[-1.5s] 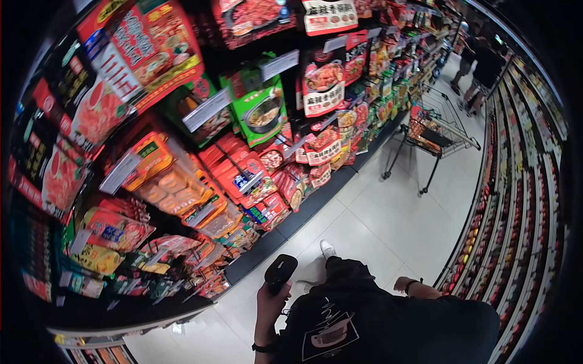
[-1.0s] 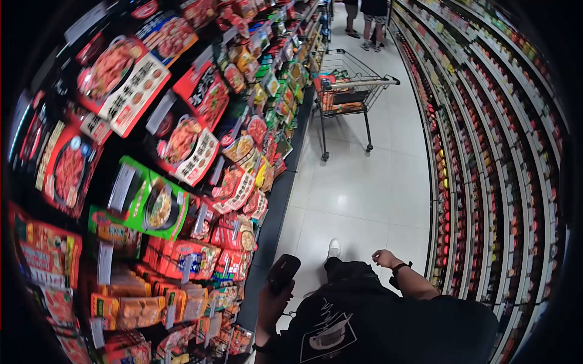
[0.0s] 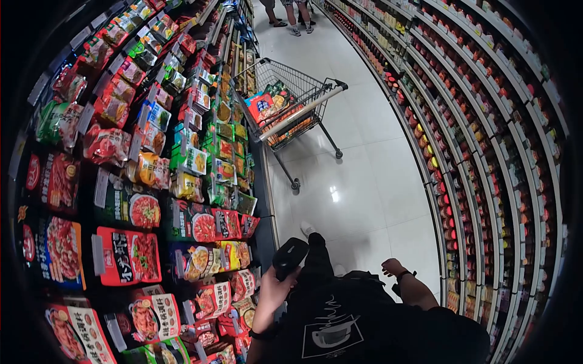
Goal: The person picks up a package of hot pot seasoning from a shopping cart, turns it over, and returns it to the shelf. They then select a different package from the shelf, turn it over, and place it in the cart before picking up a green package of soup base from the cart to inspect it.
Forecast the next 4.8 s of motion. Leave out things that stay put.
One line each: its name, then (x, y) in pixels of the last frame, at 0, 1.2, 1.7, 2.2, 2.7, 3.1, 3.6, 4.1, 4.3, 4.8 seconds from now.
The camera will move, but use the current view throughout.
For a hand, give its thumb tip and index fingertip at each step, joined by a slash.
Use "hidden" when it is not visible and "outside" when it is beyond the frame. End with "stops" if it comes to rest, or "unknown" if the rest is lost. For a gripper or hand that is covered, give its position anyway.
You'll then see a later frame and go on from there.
black handheld barcode scanner: (290, 256) (247, 108) (246, 102) (245, 107) (243, 109) (245, 111) (245, 110) (241, 133) (240, 148) (253, 144)
orange hot pot seasoning package: (293, 116) (293, 116) (293, 116) (295, 120) (292, 115) (295, 121) (292, 111) (274, 63) (272, 61) (283, 92)
left hand: (298, 270)/(293, 266) (254, 109)/(252, 113) (254, 99)/(251, 105) (253, 104)/(254, 108) (252, 104)/(253, 110) (255, 107)/(255, 111) (255, 106)/(253, 112) (253, 132)/(251, 136) (252, 148)/(251, 152) (265, 147)/(260, 151)
right hand: (382, 268)/(381, 270) (305, 54)/(303, 56) (291, 97)/(293, 101) (305, 119)/(307, 121) (295, 114)/(299, 118) (295, 120)/(297, 124) (294, 108)/(295, 112) (282, 59)/(281, 66) (285, 55)/(282, 63) (298, 81)/(301, 94)

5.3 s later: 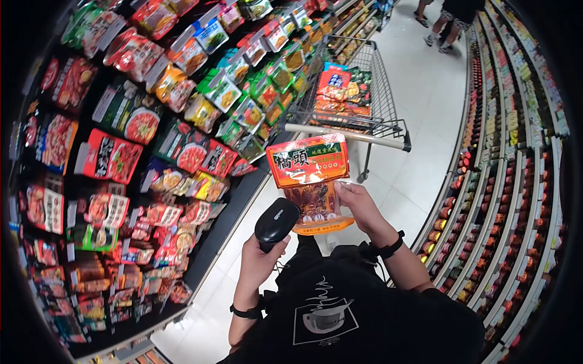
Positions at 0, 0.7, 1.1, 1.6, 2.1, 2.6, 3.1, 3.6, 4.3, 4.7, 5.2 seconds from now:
black handheld barcode scanner: (276, 222) (234, 319) (213, 353) outside (181, 359) (169, 347) (176, 356) (186, 357) (210, 357) (227, 351) (226, 333)
orange hot pot seasoning package: (312, 184) (247, 267) (204, 313) (190, 340) (171, 322) (160, 311) (169, 326) (202, 343) (253, 341) (279, 326) (251, 305)
left hand: (287, 239)/(281, 234) (247, 328)/(245, 326) (224, 358)/(224, 356) outside (188, 363)/(190, 363) (176, 352)/(177, 351) (183, 361)/(184, 360) (193, 363)/(193, 360) outside/(217, 361) (236, 361)/(234, 356) (235, 342)/(234, 341)
right hand: (337, 183)/(327, 195) (262, 257)/(262, 265) (209, 308)/(212, 310) (193, 338)/(201, 340) (173, 321)/(177, 322) (160, 309)/(165, 310) (173, 328)/(177, 328) (213, 348)/(212, 345) (270, 346)/(265, 341) (299, 326)/(294, 330) (274, 309)/(269, 303)

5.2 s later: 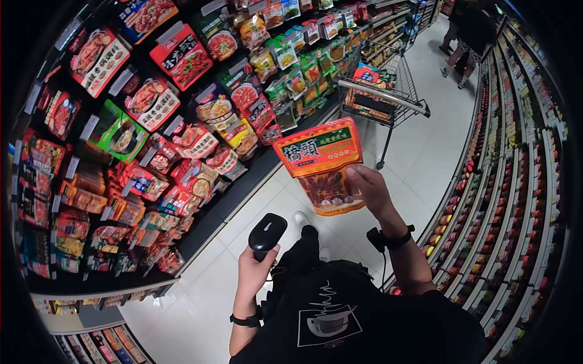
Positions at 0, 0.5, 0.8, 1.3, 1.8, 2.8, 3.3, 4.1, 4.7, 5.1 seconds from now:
black handheld barcode scanner: (267, 234) (256, 151) (251, 132) (261, 113) (282, 100) (270, 204) (248, 297) (221, 337) (170, 314) (165, 322)
orange hot pot seasoning package: (325, 167) (316, 112) (314, 104) (308, 89) (320, 87) (299, 133) (231, 217) (190, 285) (158, 264) (167, 266)
left hand: (278, 247)/(274, 249) (265, 160)/(263, 166) (260, 139)/(258, 143) (273, 116)/(270, 123) (297, 100)/(293, 107) (288, 199)/(286, 205) (260, 292)/(263, 295) (228, 333)/(231, 335) (177, 318)/(177, 318) (171, 326)/(174, 327)
right hand: (351, 169)/(341, 172) (335, 102)/(330, 110) (329, 93)/(325, 99) (322, 72)/(321, 80) (329, 66)/(328, 72) (285, 122)/(282, 128) (217, 196)/(216, 207) (173, 273)/(179, 277) (148, 270)/(151, 282) (149, 266)/(150, 272)

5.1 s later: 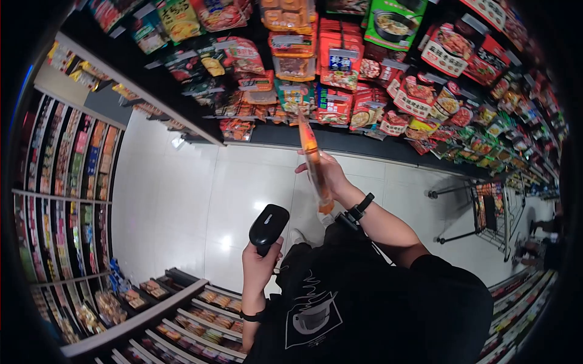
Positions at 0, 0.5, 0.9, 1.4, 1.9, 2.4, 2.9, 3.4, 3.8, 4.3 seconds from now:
black handheld barcode scanner: (269, 227) (332, 212) (447, 206) (483, 172) (501, 147) (515, 160) (518, 165) (514, 166) (501, 157) (491, 171)
wire shopping cart: (496, 214) (496, 214) (496, 214) (496, 214) (496, 214) (496, 214) (496, 214) (522, 203) (513, 204) (510, 205)
orange hot pot seasoning package: (313, 162) (394, 208) (453, 234) (510, 233) (527, 232) (493, 220) (486, 214) stops
left hand: (280, 240)/(278, 241) (335, 227)/(328, 228) (445, 220)/(440, 219) (483, 181)/(478, 179) (502, 154)/(498, 152) (516, 168)/(514, 167) (519, 173)/(517, 171) (515, 174)/(512, 173) (503, 164)/(498, 163) (492, 182)/(487, 180)
right hand: (316, 150)/(302, 153) (424, 221)/(414, 222) (477, 248)/(472, 244) (525, 242)/(523, 238) (539, 231)/(538, 230) (509, 216)/(507, 219) (503, 216)/(501, 218) (520, 210)/(517, 218) (504, 223)/(503, 225) (499, 215)/(499, 218)

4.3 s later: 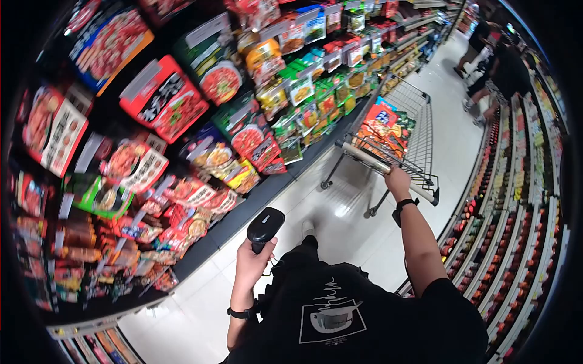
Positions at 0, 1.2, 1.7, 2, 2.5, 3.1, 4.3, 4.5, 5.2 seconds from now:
black handheld barcode scanner: (265, 227) outside outside outside (135, 360) (125, 352) (127, 343) (126, 340) (122, 334)
wire shopping cart: (396, 136) (355, 222) (325, 252) (306, 259) (272, 285) (235, 313) (232, 291) stops
orange hot pot seasoning package: (394, 146) (394, 146) (394, 146) (394, 146) (394, 146) (394, 146) (394, 146) (394, 146) (248, 286)
left hand: (275, 239)/(270, 241) outside outside outside outside/(140, 363) (129, 358)/(130, 357) (132, 349)/(131, 348) (129, 347)/(129, 346) (126, 341)/(126, 341)
right hand: (386, 172)/(390, 172) (310, 273)/(319, 269) (270, 307)/(278, 304) (243, 306)/(253, 304) (207, 324)/(213, 323) (180, 351)/(184, 350) (168, 352)/(178, 350) (217, 315)/(223, 318) (247, 289)/(248, 290)

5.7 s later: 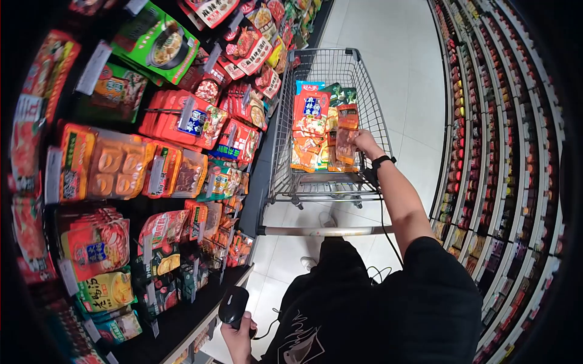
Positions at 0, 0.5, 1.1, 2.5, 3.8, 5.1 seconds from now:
black handheld barcode scanner: (233, 306) (235, 333) (238, 354) (320, 334) outside (198, 332)
orange hot pot seasoning package: (346, 135) (327, 276) (259, 332) (344, 293) (237, 293) (213, 223)
left hand: (248, 313)/(245, 312) (247, 342)/(246, 338) (249, 360)/(249, 359) (332, 344)/(333, 341) outside (204, 332)/(211, 335)
right hand: (348, 140)/(348, 138) (351, 269)/(341, 248) (279, 325)/(271, 303) (355, 269)/(320, 289) (238, 283)/(240, 272) (216, 218)/(223, 216)

